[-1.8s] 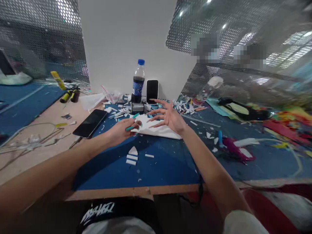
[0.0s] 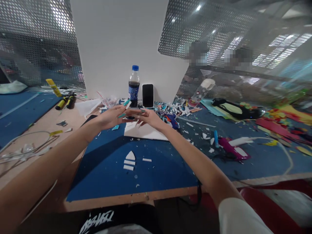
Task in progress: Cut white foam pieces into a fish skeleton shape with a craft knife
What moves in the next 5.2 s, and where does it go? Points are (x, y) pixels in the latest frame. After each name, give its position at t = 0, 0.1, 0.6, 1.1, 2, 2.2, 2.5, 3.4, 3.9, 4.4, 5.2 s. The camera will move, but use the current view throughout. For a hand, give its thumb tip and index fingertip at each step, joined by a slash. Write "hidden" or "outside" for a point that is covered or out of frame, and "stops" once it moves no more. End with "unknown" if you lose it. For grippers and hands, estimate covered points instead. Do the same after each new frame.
white foam fish head piece: (131, 156) (131, 156) (131, 156) (131, 156) (131, 156) (131, 156) (131, 156) (117, 149) (113, 149) hidden hidden
long white foam strip: (130, 162) (130, 162) (130, 162) (130, 162) (130, 162) (130, 162) (130, 162) (121, 152) (118, 151) stops
medium white foam strip: (128, 168) (128, 168) (128, 168) (128, 168) (128, 168) (128, 168) (128, 168) (123, 156) (121, 153) stops
thin white foam strip: (147, 160) (147, 160) (147, 160) (147, 160) (147, 160) (147, 160) (147, 160) (161, 153) (136, 149) stops
left hand: (128, 105)/(131, 113) (129, 105)/(133, 112) (119, 96)/(123, 103) (126, 103)/(131, 107) (137, 118)/(139, 123) (139, 122)/(140, 127) (139, 126)/(138, 128) (117, 155)/(125, 142) (116, 156)/(121, 145) (123, 168)/(127, 164) (119, 162)/(124, 152)
right hand: (135, 116)/(134, 114) (137, 113)/(137, 117) (146, 105)/(148, 107) (132, 104)/(141, 111) (136, 114)/(142, 122) (139, 116)/(141, 125) (149, 115)/(150, 125) (154, 136)/(158, 147) (132, 143)/(136, 148) (135, 146)/(136, 149) (142, 154)/(138, 140)

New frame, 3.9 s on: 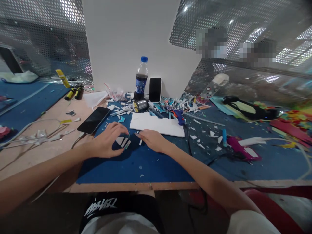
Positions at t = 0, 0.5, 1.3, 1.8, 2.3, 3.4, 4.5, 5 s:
white foam fish head piece: (120, 140) hidden hidden (120, 139) (122, 140) (129, 137) stops
long white foam strip: (124, 142) (124, 142) (124, 143) (125, 140) (127, 141) (134, 136) stops
medium white foam strip: (127, 144) (127, 144) (127, 144) (128, 142) (131, 144) (137, 138) stops
left hand: (122, 147)/(128, 136) (128, 158)/(133, 155) (125, 153)/(130, 144) (123, 146)/(123, 137) (127, 145)/(126, 138) (135, 141)/(134, 133) (133, 143)/(136, 135) (131, 148)/(135, 140)
right hand: (138, 135)/(142, 141) (140, 139)/(142, 142) (148, 147)/(144, 133) (147, 139)/(149, 137) (148, 134)/(150, 134) (144, 135)/(146, 139) (143, 139)/(144, 136) (143, 139)/(144, 136)

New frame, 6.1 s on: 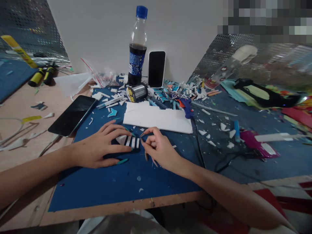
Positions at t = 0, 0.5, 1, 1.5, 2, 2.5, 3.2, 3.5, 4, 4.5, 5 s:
left hand: (119, 158)/(132, 151) (118, 158)/(132, 150) (119, 157)/(132, 150) (119, 157)/(132, 150) (119, 157)/(132, 150) (119, 157)/(131, 150) (121, 154)/(129, 147) (131, 152)/(131, 135) (130, 150)/(130, 136) (130, 148)/(131, 136) (130, 147)/(130, 135)
right hand: (142, 142)/(143, 137) (144, 143)/(145, 136) (144, 152)/(142, 134) (142, 151)/(141, 134) (142, 151)/(142, 135) (143, 151)/(142, 135) (145, 154)/(142, 133) (150, 148)/(150, 136) (146, 148)/(149, 138) (154, 143)/(152, 129) (135, 167)/(142, 137)

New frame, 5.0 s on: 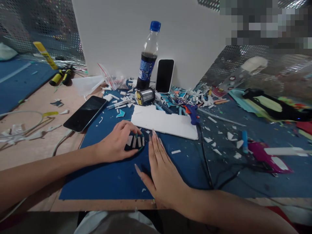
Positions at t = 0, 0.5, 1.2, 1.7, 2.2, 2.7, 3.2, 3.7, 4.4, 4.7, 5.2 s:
right hand: (140, 167)/(147, 139) (133, 173)/(147, 140) (134, 170)/(147, 138) unknown

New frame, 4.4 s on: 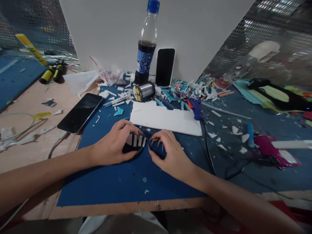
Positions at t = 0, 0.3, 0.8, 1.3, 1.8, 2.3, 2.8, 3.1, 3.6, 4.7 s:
left hand: (136, 148)/(138, 137) (136, 149)/(138, 137) (136, 148)/(138, 136) (136, 149)/(138, 136) (136, 149)/(139, 136) (136, 148)/(138, 136) (137, 149)/(140, 142) (137, 148)/(140, 144) (137, 148)/(141, 140) (135, 149)/(137, 136)
right hand: (153, 148)/(151, 142) (153, 146)/(152, 140) (146, 148)/(150, 134) (150, 138)/(149, 133) (150, 138)/(148, 133) (151, 140)/(146, 133) (151, 141)/(146, 133) stops

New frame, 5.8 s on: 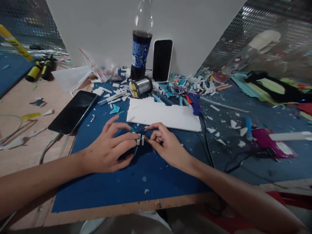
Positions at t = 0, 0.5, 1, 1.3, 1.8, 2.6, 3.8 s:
left hand: (129, 151)/(137, 146) (130, 151)/(137, 147) (131, 151)/(137, 148) (131, 151)/(137, 148) (133, 149)/(134, 139) stops
right hand: (148, 139)/(147, 132) (148, 139)/(147, 132) (148, 139)/(147, 132) (148, 139)/(147, 131) (149, 136)/(150, 129) (147, 149)/(148, 127) (157, 137)/(158, 124)

